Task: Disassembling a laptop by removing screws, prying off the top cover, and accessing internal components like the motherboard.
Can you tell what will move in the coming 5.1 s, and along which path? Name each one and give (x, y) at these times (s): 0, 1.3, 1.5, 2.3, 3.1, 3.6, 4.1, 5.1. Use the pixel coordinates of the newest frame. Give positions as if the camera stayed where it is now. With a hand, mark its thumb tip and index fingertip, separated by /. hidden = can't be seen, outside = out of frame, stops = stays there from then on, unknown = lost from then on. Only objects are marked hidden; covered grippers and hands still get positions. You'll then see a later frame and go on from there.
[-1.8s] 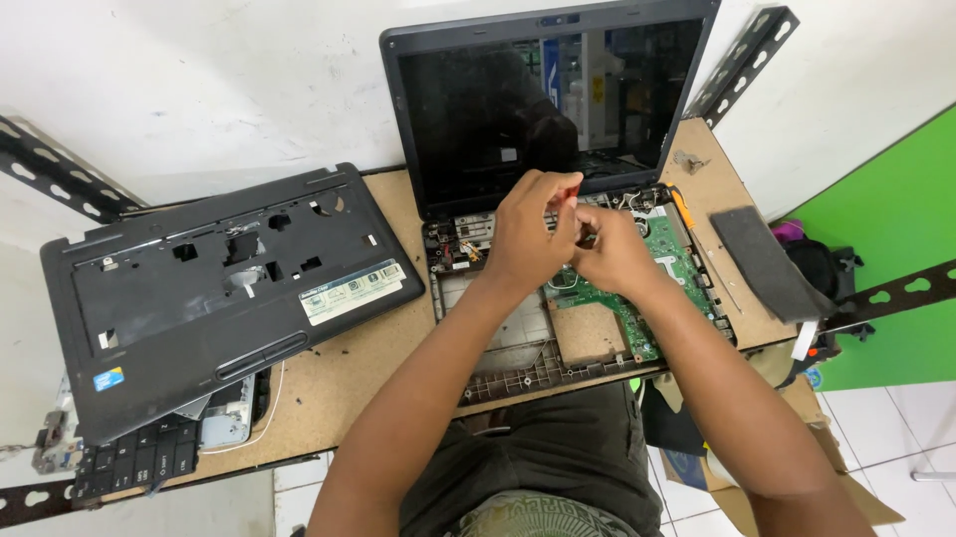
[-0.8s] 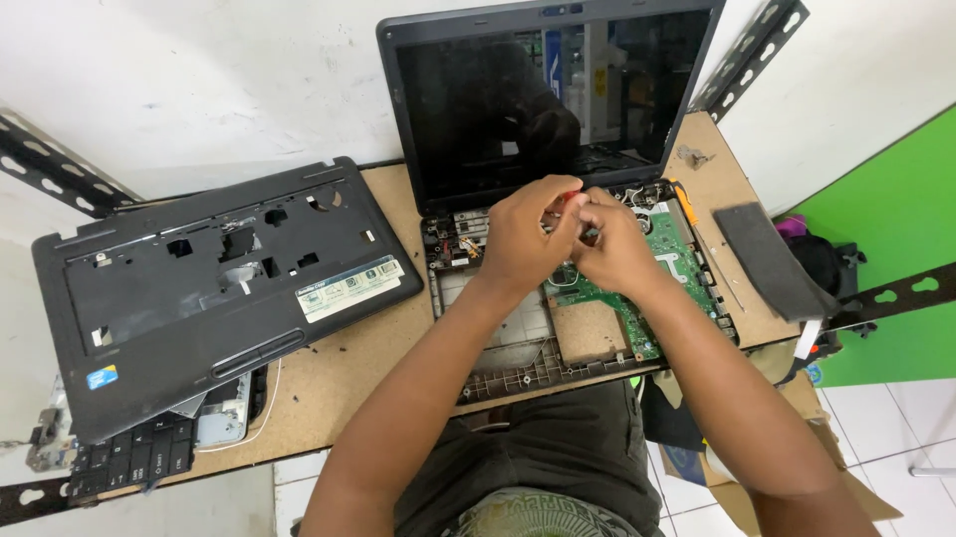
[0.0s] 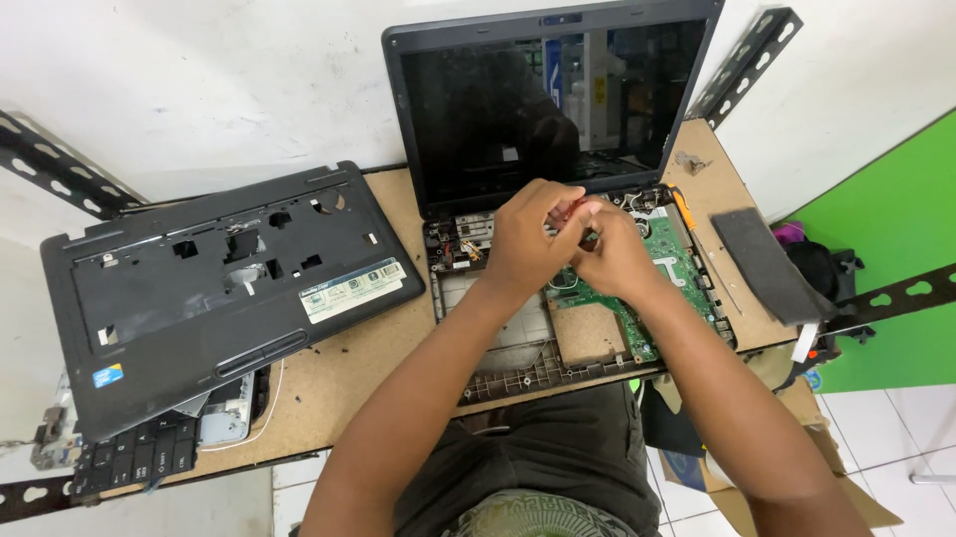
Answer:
left hand: (593, 204)/(584, 189) (598, 209)/(592, 197) (595, 203)/(575, 209) (578, 197)/(579, 192) (586, 206)/(584, 199) (580, 216)/(575, 198) (553, 238)/(546, 228) (547, 250)/(536, 258)
right hand: (559, 241)/(562, 237) (562, 241)/(568, 240) (569, 240)/(571, 244) (568, 242)/(577, 207) (611, 196)/(637, 216) (581, 211)/(573, 203) (579, 221)/(583, 228) (572, 237)/(587, 247)

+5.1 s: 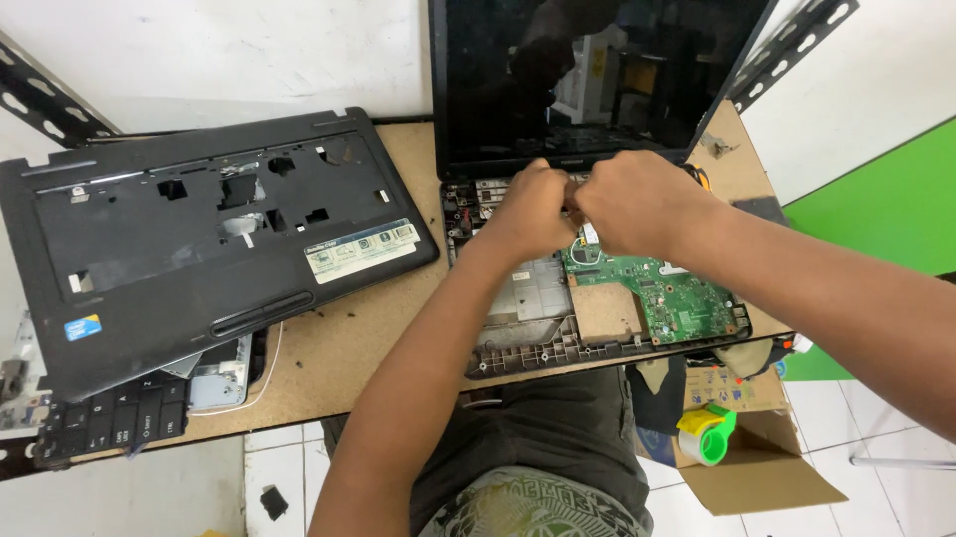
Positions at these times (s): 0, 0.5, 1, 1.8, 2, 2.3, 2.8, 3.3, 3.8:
small red-handled screwdriver: hidden hidden hidden hidden (621, 197) (655, 191) (660, 206) (630, 213) (632, 213)
left hand: (575, 220)/(564, 228) (589, 214)/(586, 223) (589, 220)/(574, 224) (580, 229)/(576, 217) (576, 231)/(574, 219) (565, 201)/(570, 204) (574, 290)/(570, 268) (584, 305)/(569, 268) (571, 294)/(569, 264)
right hand: (607, 208)/(623, 219) (612, 215)/(616, 217) (594, 213)/(613, 211) (608, 206)/(630, 207) (636, 200)/(650, 200) (682, 193)/(674, 192) (662, 215)/(660, 216) (648, 210)/(644, 219) (646, 212)/(647, 215)

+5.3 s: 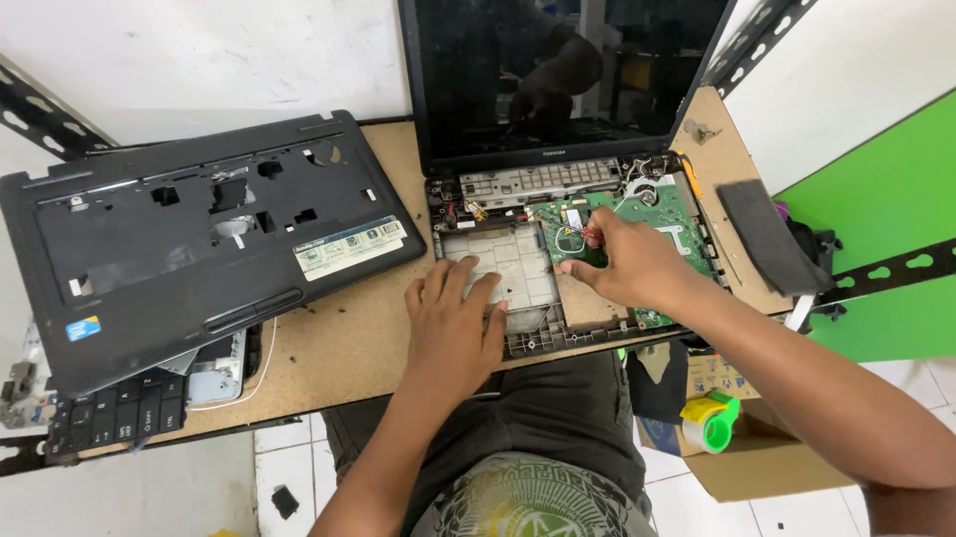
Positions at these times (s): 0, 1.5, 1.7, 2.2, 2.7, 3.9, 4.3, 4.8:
small red-handled screwdriver: (593, 239) hidden (698, 231) (679, 239) (676, 246) (670, 253) stops
left hand: (498, 303)/(495, 280) (568, 309)/(549, 267) (572, 312)/(554, 270) (567, 310)/(557, 275) (561, 304)/(537, 258) (562, 298)/(557, 277) (564, 295)/(556, 269) (568, 293)/(556, 268)
right hand: (569, 268)/(594, 249) (620, 283)/(662, 222) (625, 292)/(697, 219) (623, 297)/(679, 245) (627, 301)/(674, 257) (627, 297)/(671, 265) stops

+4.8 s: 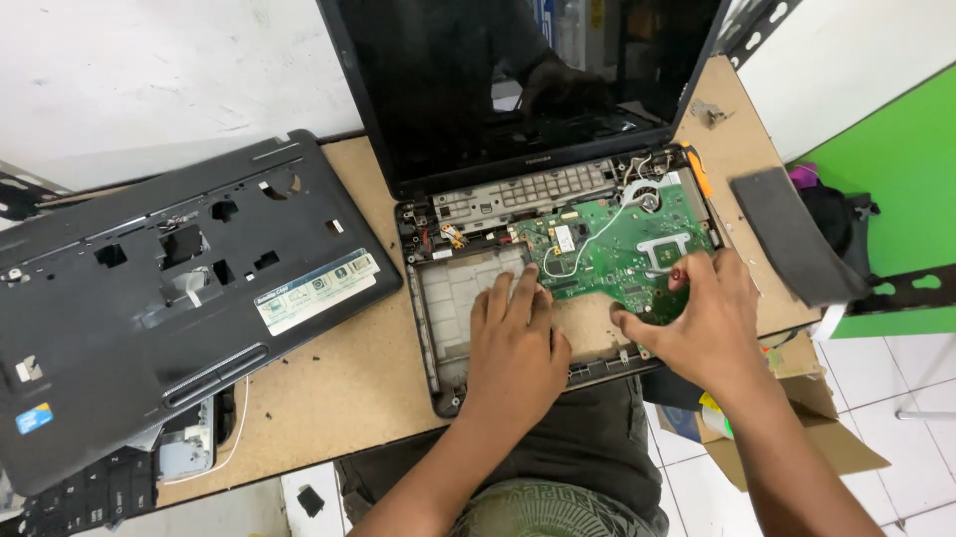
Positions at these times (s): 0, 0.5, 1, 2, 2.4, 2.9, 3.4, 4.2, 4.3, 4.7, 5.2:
small red-handled screwdriver: (677, 274) (680, 278) (684, 283) (609, 214) (591, 211) (566, 212) (558, 208) (545, 200) (553, 202) (565, 201) (573, 192)
left hand: (557, 329)/(544, 299) (554, 326)/(544, 293) (566, 335)/(526, 295) (559, 323)/(543, 274) (561, 325)/(542, 284) (561, 326)/(541, 284) (558, 328)/(541, 286) (554, 331)/(531, 285) stops
right hand: (627, 325)/(678, 292) (616, 318)/(681, 292) (618, 316)/(678, 299) (610, 229)/(601, 216) (598, 216)/(589, 215) (576, 223)/(573, 222) (569, 218)/(559, 222) (549, 196)/(536, 192) (548, 205)/(529, 189) (546, 215)/(559, 195) (559, 202)/(560, 171)

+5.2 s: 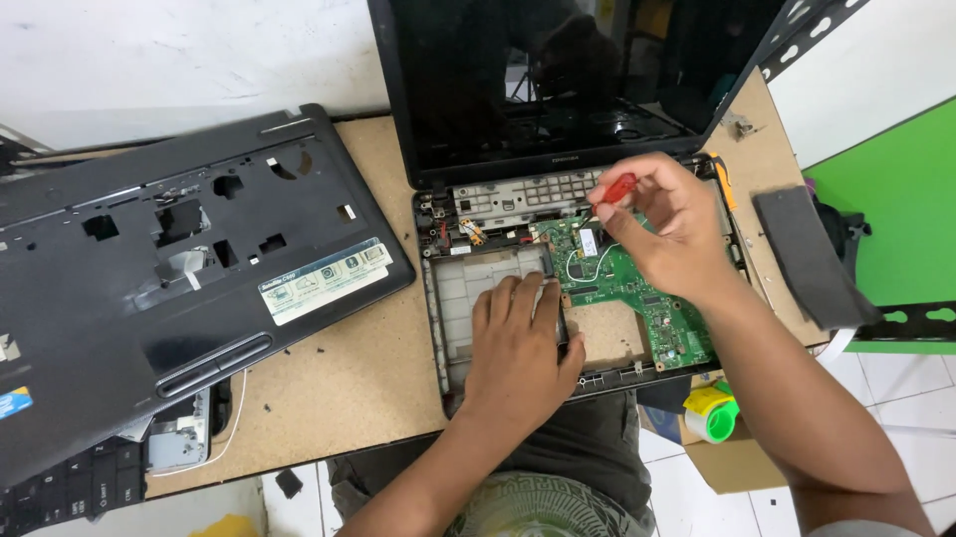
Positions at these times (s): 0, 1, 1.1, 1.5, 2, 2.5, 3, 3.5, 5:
small red-handled screwdriver: (611, 197) (719, 217) (730, 216) (714, 238) (705, 250) (697, 248) (693, 245) (699, 247) (817, 229)
green laptop motherboard: (630, 270) (630, 270) (630, 270) (630, 270) (630, 270) (646, 274) (646, 273) (647, 271) (662, 264)
left hand: (576, 336)/(554, 287) (580, 335)/(555, 286) (579, 335)/(554, 287) (580, 336)/(555, 288) (580, 333)/(554, 289) (573, 328)/(565, 306) (568, 329)/(568, 315) (572, 329)/(567, 308) (691, 365)/(674, 344)
right hand: (595, 206)/(600, 174) (708, 216)/(738, 206) (717, 216)/(742, 209) (717, 246)/(729, 240) (659, 326)/(734, 237) (643, 330)/(704, 243) (640, 330)/(699, 275) (641, 331)/(702, 277) (854, 243)/(859, 246)

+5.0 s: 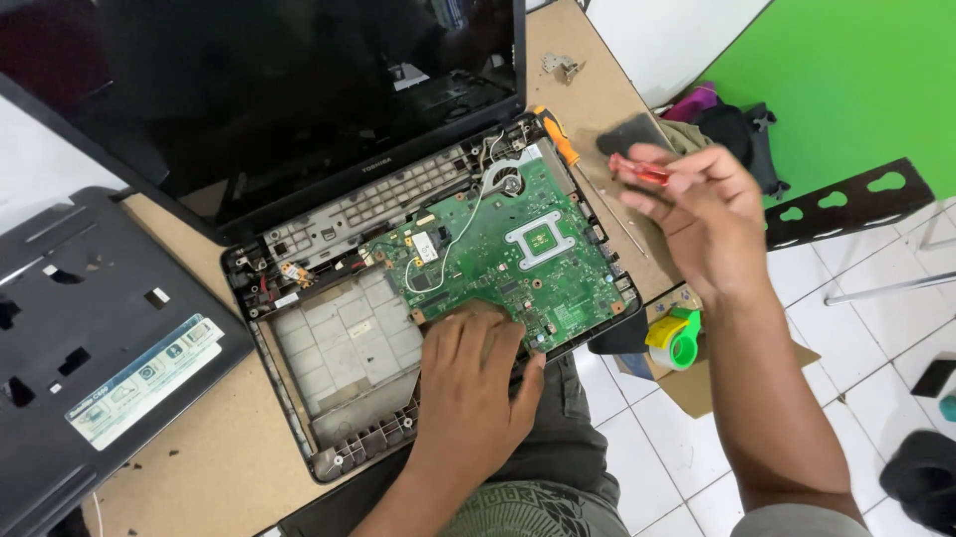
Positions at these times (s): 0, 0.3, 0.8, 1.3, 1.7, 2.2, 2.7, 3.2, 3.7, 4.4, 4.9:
small red-handled screwdriver: (633, 170) (680, 195) (630, 191) (585, 213) (573, 209) (551, 166) (447, 271) (447, 259) stops
left hand: (538, 356)/(521, 337) (550, 357)/(528, 328) (552, 357)/(534, 330) (572, 293)/(544, 247) (542, 287)/(538, 284) (366, 351)/(360, 335) (358, 331)/(352, 327) (415, 325)/(390, 294) (439, 322)/(390, 306) (439, 319)/(393, 295) (439, 318)/(391, 296)
right hand: (670, 175)/(673, 178) (680, 142)/(682, 141) (630, 131)/(643, 136) (600, 157)/(602, 155) (591, 146)/(587, 139) (584, 168)/(597, 150) (472, 280)/(469, 288) (507, 303)/(508, 242) (505, 350)/(518, 231) (508, 346)/(503, 241) (489, 359)/(513, 248)

